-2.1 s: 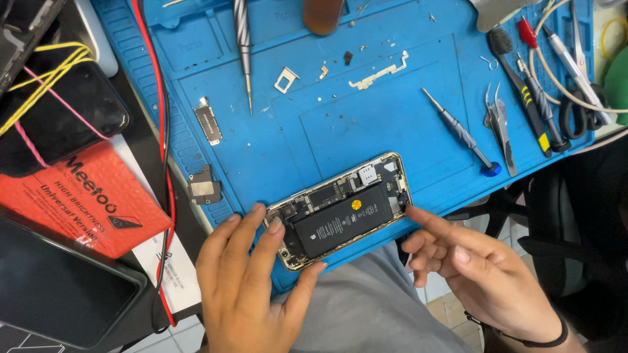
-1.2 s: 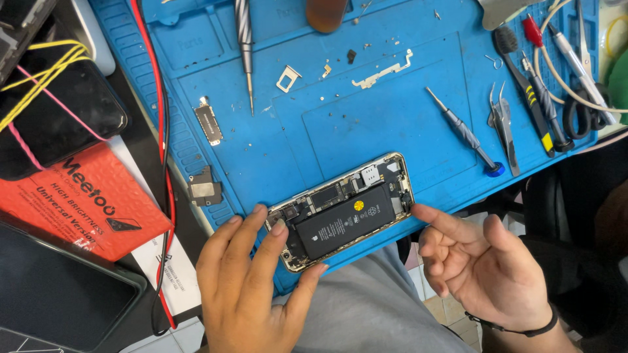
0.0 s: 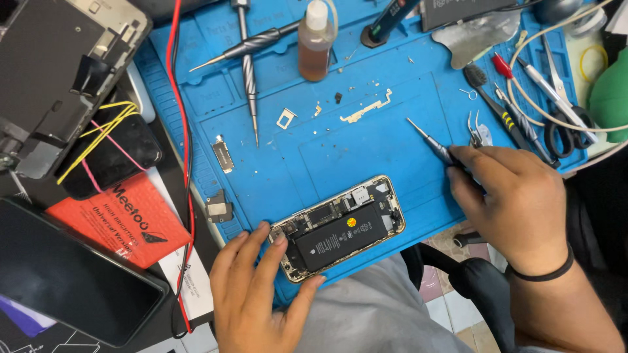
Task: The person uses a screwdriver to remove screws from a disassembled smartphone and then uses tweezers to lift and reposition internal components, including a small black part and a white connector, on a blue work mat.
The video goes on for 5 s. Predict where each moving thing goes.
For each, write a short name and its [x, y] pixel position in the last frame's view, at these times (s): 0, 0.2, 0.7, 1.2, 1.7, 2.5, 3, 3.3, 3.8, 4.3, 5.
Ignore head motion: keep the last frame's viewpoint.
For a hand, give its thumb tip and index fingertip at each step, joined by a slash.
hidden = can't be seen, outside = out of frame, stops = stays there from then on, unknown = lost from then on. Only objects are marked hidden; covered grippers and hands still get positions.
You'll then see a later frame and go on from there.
precision screwdriver with blue cap: [446, 156] [445, 156] [400, 164] [417, 209] [402, 237] [405, 248] [409, 260] [413, 258] [412, 263] [408, 265] [408, 266]
left hand: [314, 279]/[277, 241] [313, 277]/[278, 238] [317, 280]/[280, 240] [312, 275]/[267, 254] [329, 274]/[280, 233] [333, 278]/[272, 223] [345, 278]/[309, 253] [359, 269]/[315, 258] [360, 281]/[295, 256] [360, 287]/[299, 243] [367, 298]/[321, 261]
right hand: [450, 168]/[453, 144] [453, 168]/[455, 151] [410, 177]/[411, 154] [420, 223]/[421, 197] [419, 247]/[407, 227] [417, 258]/[408, 235] [420, 266]/[415, 242] [429, 264]/[422, 240] [430, 270]/[422, 246] [428, 272]/[420, 248] [426, 269]/[414, 250]

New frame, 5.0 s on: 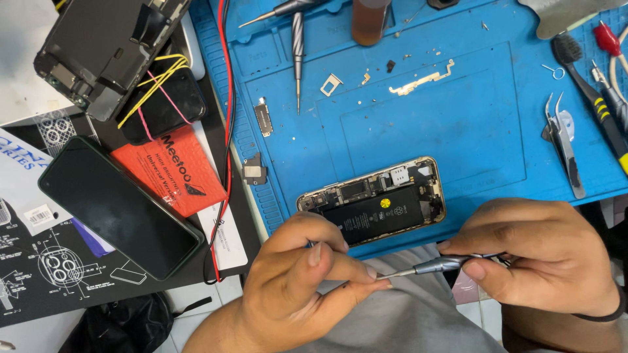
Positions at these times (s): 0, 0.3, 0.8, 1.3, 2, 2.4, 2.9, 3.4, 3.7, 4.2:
precision screwdriver with blue cap: [446, 264] [448, 266] [445, 267] [447, 269] [439, 275] [444, 278] [606, 216] [532, 225] [495, 225] [474, 218]
left hand: [388, 287]/[326, 235] [387, 288]/[321, 243] [389, 298]/[323, 250] [389, 303]/[325, 248] [389, 309]/[337, 234] [409, 323]/[367, 223] [427, 262]/[442, 203] [426, 249]/[433, 203] [424, 238]/[430, 199] [424, 238]/[430, 200]
right hand: [466, 271]/[456, 248] [468, 271]/[457, 251] [469, 269]/[455, 251] [468, 274]/[457, 250] [458, 278]/[447, 258] [468, 278]/[452, 258] [623, 223]/[625, 200] [571, 262]/[556, 226] [517, 253]/[508, 222] [502, 251]/[497, 221]

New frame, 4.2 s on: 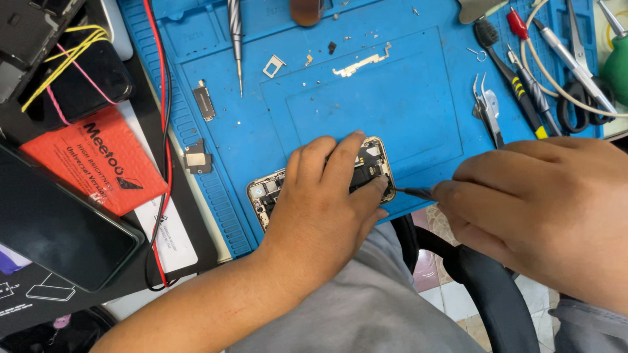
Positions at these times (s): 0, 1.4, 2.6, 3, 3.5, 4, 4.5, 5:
precision screwdriver with blue cap: [424, 193] [411, 192] [465, 126] stops
left hand: [381, 220]/[383, 182] [381, 219]/[386, 181] [376, 210]/[376, 157] [390, 190]/[376, 157] [392, 188]/[383, 147] [389, 186]/[383, 144] [389, 187]/[375, 152] [388, 185]/[374, 154]
right hand: [450, 223]/[444, 196] [472, 233]/[434, 192] [375, 236]/[385, 201] [395, 226]/[406, 202] [397, 220]/[404, 195] [396, 220]/[397, 197] [390, 224]/[395, 208] [388, 221]/[393, 205]

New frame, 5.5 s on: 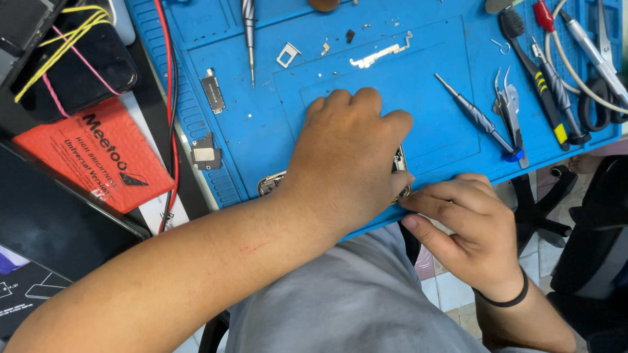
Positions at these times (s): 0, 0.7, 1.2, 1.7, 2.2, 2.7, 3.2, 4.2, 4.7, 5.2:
left hand: [400, 179]/[391, 149] [412, 183]/[397, 148] [400, 176]/[411, 134] [399, 182]/[408, 134] [400, 180]/[407, 134] [393, 169]/[410, 130] [399, 170]/[412, 128] [400, 168]/[414, 128] [397, 162]/[411, 128] [397, 172]/[408, 129]
right hand: [403, 221]/[410, 203] [402, 216]/[413, 196] [403, 217]/[412, 196] [402, 218]/[410, 195] [397, 216]/[411, 191] [391, 219]/[410, 191] [392, 218]/[411, 191] [397, 226]/[412, 200] [421, 202]/[428, 191] [409, 200]/[419, 189]

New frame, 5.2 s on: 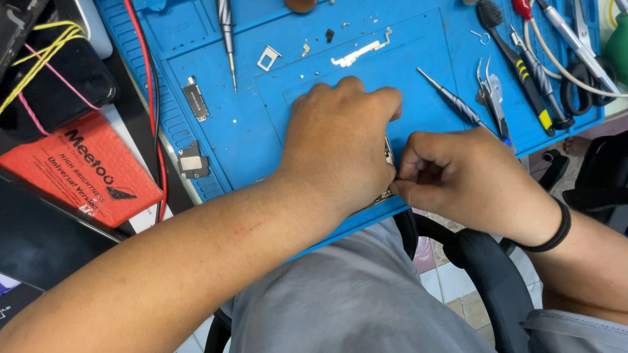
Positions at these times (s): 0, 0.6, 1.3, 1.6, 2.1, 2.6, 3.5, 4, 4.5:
left hand: [383, 165]/[390, 121] [378, 150]/[390, 120] [373, 156]/[380, 123] [380, 170]/[379, 125] [384, 170]/[388, 119] [387, 171]/[401, 89] [305, 273]/[263, 231] [317, 260]/[251, 214] [306, 241]/[230, 180]
right hand: [397, 191]/[406, 180] [409, 211]/[405, 201] [396, 208]/[392, 196] [395, 221]/[390, 199] [388, 214]/[391, 191] [395, 222]/[403, 192] [401, 214]/[399, 183] [428, 174]/[429, 152] [388, 138]/[389, 122]

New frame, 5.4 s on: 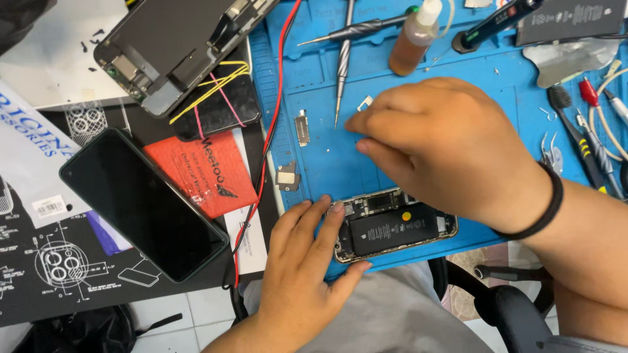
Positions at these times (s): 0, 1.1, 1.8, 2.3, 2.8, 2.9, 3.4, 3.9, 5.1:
small black speaker module: [287, 177] [368, 196] [510, 217] [483, 206] hidden hidden hidden hidden [485, 194]
left hand: [364, 264]/[337, 207] [362, 264]/[349, 219] stops
right hand: [366, 150]/[357, 129] [394, 208]/[395, 197] [525, 237]/[535, 222] [496, 220]/[509, 211] [446, 223]/[455, 196] [438, 225]/[449, 194] [416, 235]/[444, 190] [447, 242]/[461, 206] [442, 234]/[453, 192]

